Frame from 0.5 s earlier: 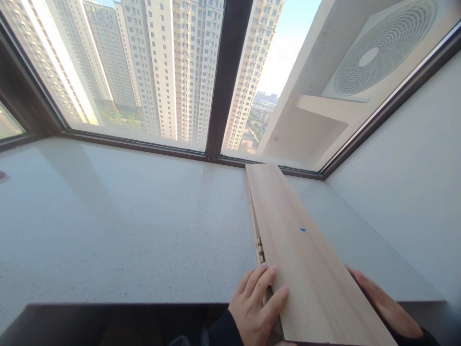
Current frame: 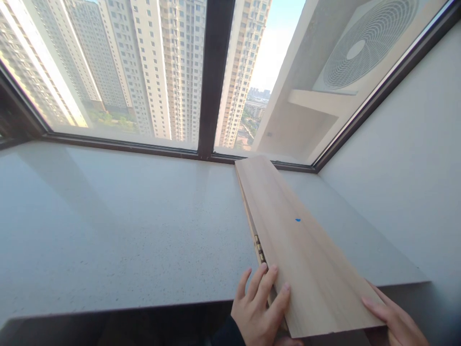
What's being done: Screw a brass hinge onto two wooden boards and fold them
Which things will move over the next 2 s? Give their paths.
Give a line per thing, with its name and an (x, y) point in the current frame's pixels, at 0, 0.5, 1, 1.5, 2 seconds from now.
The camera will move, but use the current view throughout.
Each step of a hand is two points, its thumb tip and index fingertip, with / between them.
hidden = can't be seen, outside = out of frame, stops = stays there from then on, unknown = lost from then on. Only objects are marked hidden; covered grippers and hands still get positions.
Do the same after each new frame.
hinged wooden boards: (294, 233) (291, 229) (279, 232) (272, 234) (255, 238)
left hand: outside/(289, 288) (291, 341)/(275, 287) (296, 321)/(291, 263) (273, 321)/(266, 265) (241, 300)/(237, 255)
right hand: (361, 291)/(350, 271) (352, 294)/(350, 276) (334, 320)/(318, 269) unknown

